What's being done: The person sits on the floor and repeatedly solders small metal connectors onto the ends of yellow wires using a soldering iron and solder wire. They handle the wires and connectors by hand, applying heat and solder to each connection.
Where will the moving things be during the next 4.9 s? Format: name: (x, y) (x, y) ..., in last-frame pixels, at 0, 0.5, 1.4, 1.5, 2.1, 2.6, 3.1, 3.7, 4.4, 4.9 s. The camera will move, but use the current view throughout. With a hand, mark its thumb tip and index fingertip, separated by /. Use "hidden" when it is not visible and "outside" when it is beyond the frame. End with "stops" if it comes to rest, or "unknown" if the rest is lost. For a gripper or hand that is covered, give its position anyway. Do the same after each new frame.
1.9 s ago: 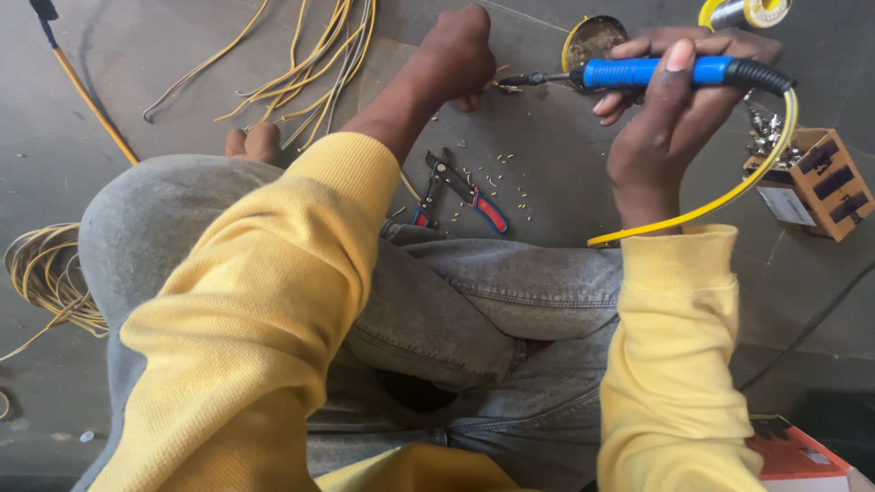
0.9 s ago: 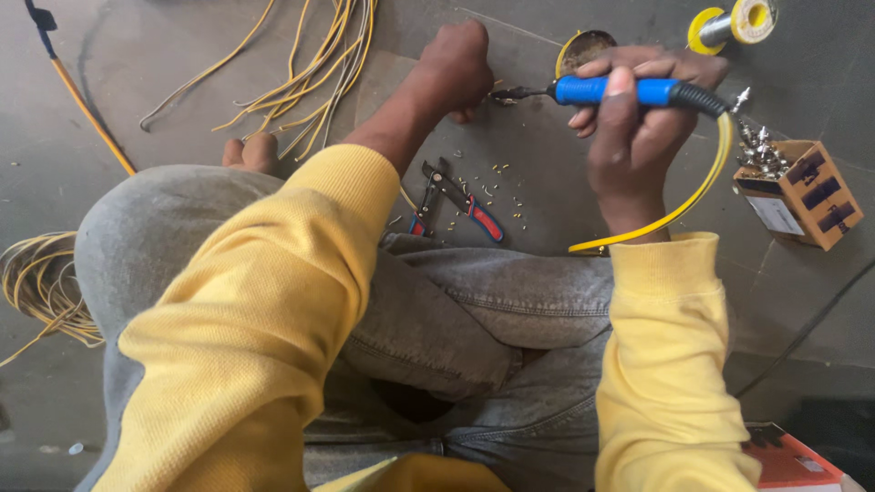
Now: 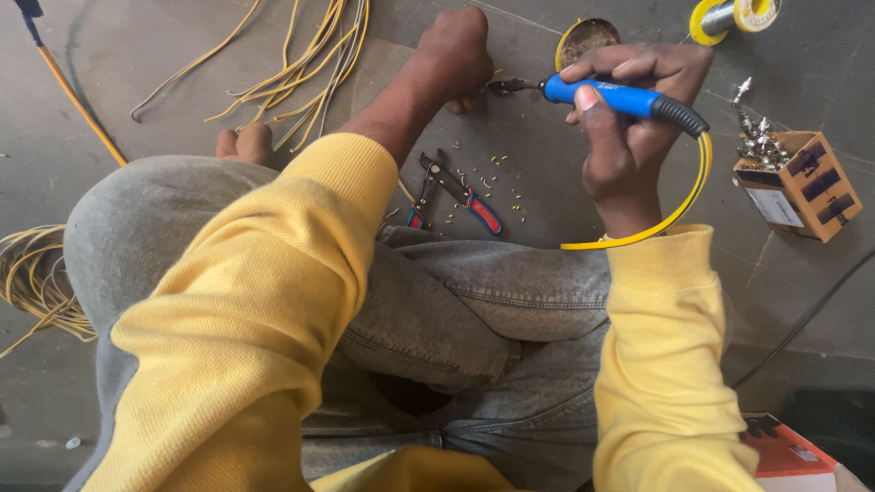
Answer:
blue soldering iron: (596, 96) (785, 76) (837, 47) (838, 47) (838, 45) (633, 20) (559, 42) (562, 41) (563, 43) (604, 29)
left hand: (471, 68)/(473, 56) (472, 65)/(471, 62) (472, 67)/(472, 62) (473, 67)/(472, 62) (473, 68)/(472, 68) (471, 71)/(470, 73) (473, 70)/(471, 70) (488, 61)/(489, 76) (492, 82)/(483, 71) (484, 73)/(489, 65)
right hand: (587, 87)/(635, 71) (853, 42)/(856, 57) outside outside outside (591, 50)/(599, 44) (513, 95)/(519, 82) (522, 91)/(531, 63) (526, 88)/(532, 57) (588, 20)/(592, 11)

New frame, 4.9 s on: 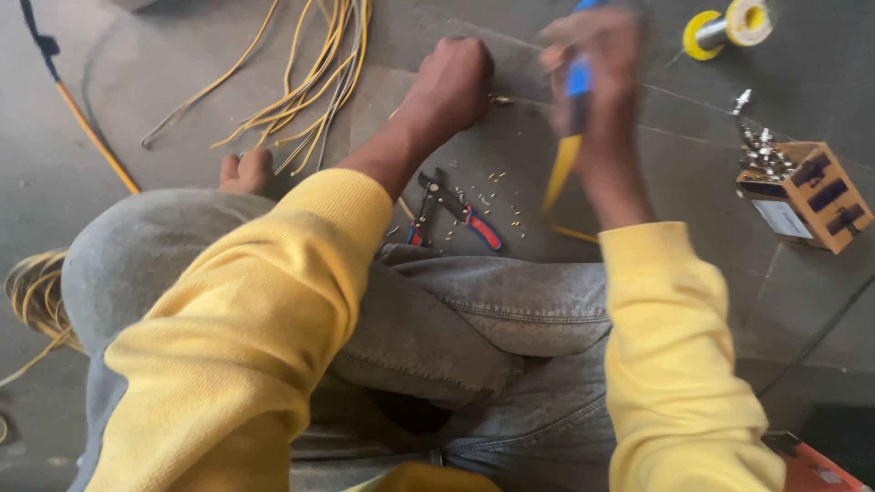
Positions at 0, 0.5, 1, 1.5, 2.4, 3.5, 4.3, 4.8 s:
blue soldering iron: (581, 48) (629, 93) (611, 93) (601, 94) (575, 113) (580, 120) (586, 134) (592, 130)
short yellow wire: (406, 209) (396, 111) (393, 114) (396, 110) (394, 118) (395, 119) (406, 215) (403, 213)
left hand: (474, 90)/(479, 83) (479, 84)/(477, 67) (478, 88)/(476, 74) (482, 81)/(479, 65) (476, 87)/(479, 75) (477, 87)/(479, 77) (480, 87)/(473, 72) (474, 85)/(468, 73)
right hand: (565, 40)/(569, 32) (650, 71)/(656, 63) (623, 76)/(629, 69) (608, 79)/(612, 75) (566, 107)/(575, 100) (570, 111)/(582, 107) (575, 130)/(588, 125) (586, 122)/(593, 117)

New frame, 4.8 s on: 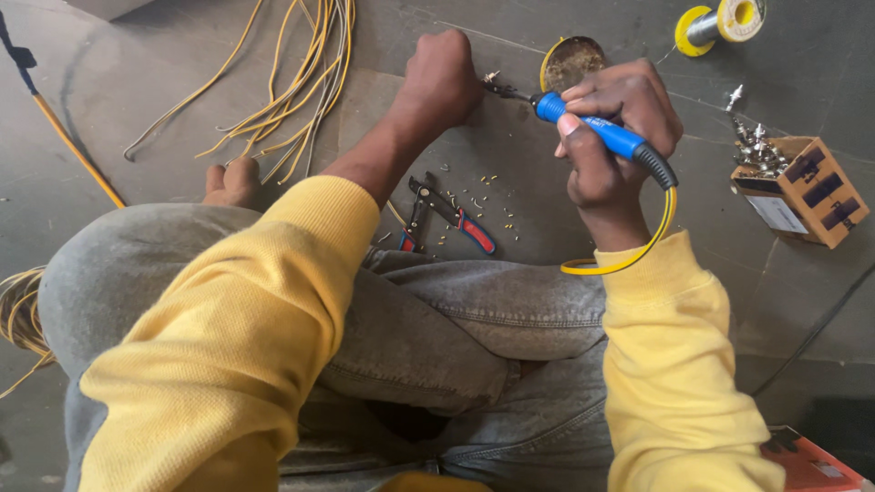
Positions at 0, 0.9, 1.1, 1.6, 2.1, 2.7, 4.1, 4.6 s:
blue soldering iron: (581, 123) (626, 106) (618, 108) (634, 76) (634, 16) (667, 8) (807, 46) (819, 46)
right hand: (574, 116)/(581, 109) (633, 97)/(638, 89) (619, 103)/(621, 102) (629, 68)/(640, 59) (611, 24)/(628, 2) (647, 20)/outside (813, 51)/(835, 27) (827, 47)/(845, 21)

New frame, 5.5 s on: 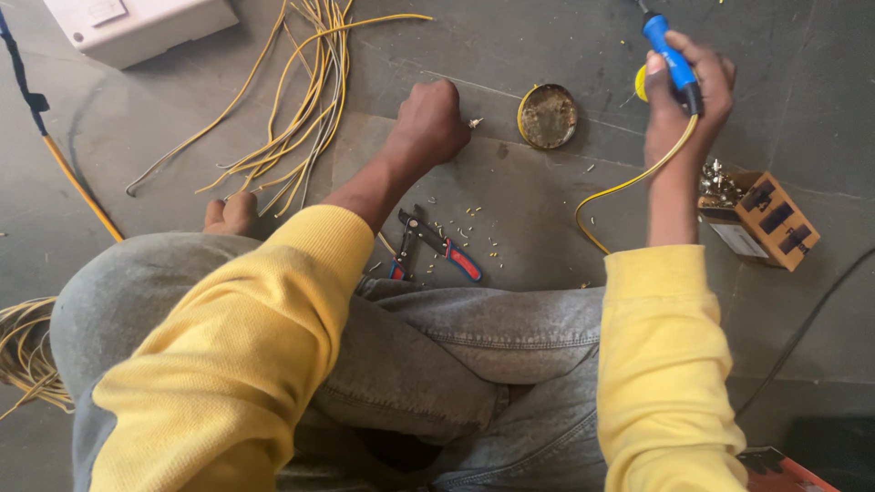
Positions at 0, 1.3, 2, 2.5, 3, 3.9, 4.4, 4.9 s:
blue soldering iron: (666, 48) (642, 84) stops
small metal connector: (474, 123) (505, 101) (516, 117) hidden hidden hidden hidden hidden
short yellow wire: (386, 243) (393, 229) (394, 231) outside outside hidden hidden hidden
short yellow wire: hidden hidden hidden hidden hidden hidden (508, 165) (561, 91)
left hand: (457, 123)/(445, 113) (487, 115)/(472, 108) (486, 108)/(479, 86) (482, 11)/outside outside (387, 12)/outside (552, 105)/(561, 81) (552, 108)/(550, 92)
right hand: (652, 68)/(669, 42) (530, 122)/(538, 87) (513, 130)/(521, 111) (555, 95)/(562, 79) (579, 85)/(582, 72) (599, 83)/(596, 76) (593, 110)/(591, 78) (571, 103)/(564, 87)

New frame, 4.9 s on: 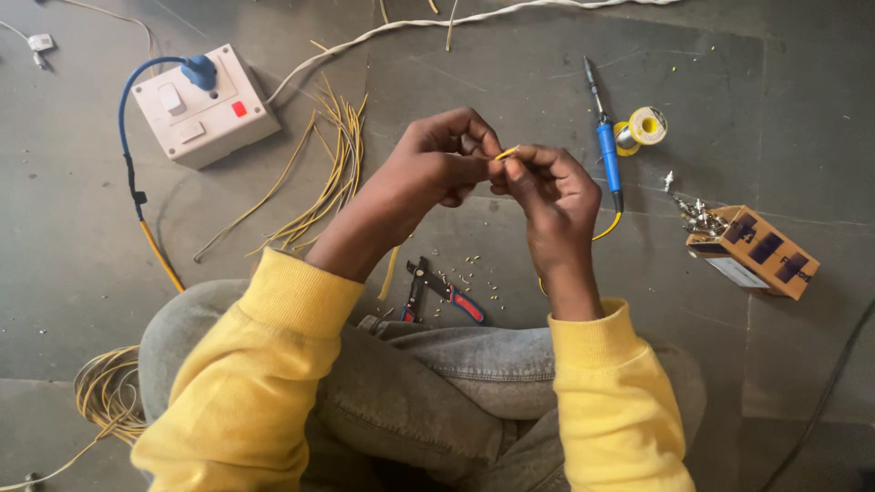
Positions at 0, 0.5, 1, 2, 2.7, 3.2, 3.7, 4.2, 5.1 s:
short yellow wire: (503, 156) (500, 152) (510, 161) (511, 168) (511, 170) (510, 171) (509, 175) stops
left hand: (493, 168)/(491, 158) (499, 162)/(495, 162) (502, 164)/(499, 170) (506, 176)/(502, 178) (502, 182)/(500, 175) (501, 181)/(500, 174) (501, 185)/(496, 175) (498, 189)/(491, 176) (495, 183)/(486, 174)
right hand: (515, 164)/(512, 153) (518, 164)/(515, 158) (532, 161)/(521, 146) (527, 168)/(519, 157) (528, 169)/(525, 149) (528, 171)/(527, 147) (527, 177)/(529, 147) (528, 181)/(533, 153) (534, 196)/(529, 163)

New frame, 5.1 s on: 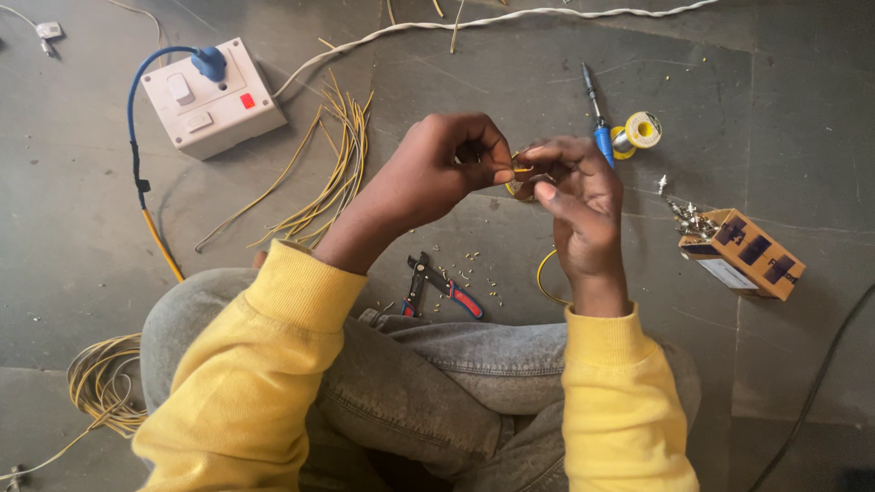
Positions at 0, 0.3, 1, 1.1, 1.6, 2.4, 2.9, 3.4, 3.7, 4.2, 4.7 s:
short yellow wire: (517, 169) (513, 167) (496, 140) (496, 138) (507, 140) (504, 136) (502, 141) (503, 144) (504, 144) (464, 128) (467, 132)
left hand: (506, 176)/(497, 166) (504, 177)/(495, 166) (492, 154)/(490, 141) (493, 152)/(490, 139) (508, 151)/(500, 146) (503, 147)/(490, 143) (503, 154)/(493, 142) (504, 157)/(493, 143) (505, 154)/(494, 142) (462, 136)/(452, 133) (462, 142)/(452, 131)
right hand: (546, 190)/(542, 156) (539, 197)/(533, 163) (565, 192)/(531, 131) (567, 190)/(526, 126) (572, 189)/(526, 122) (577, 183)/(528, 126) (569, 186)/(518, 136) (567, 187)/(517, 134) (573, 184)/(525, 134) (514, 236)/(532, 193) (496, 245)/(518, 199)

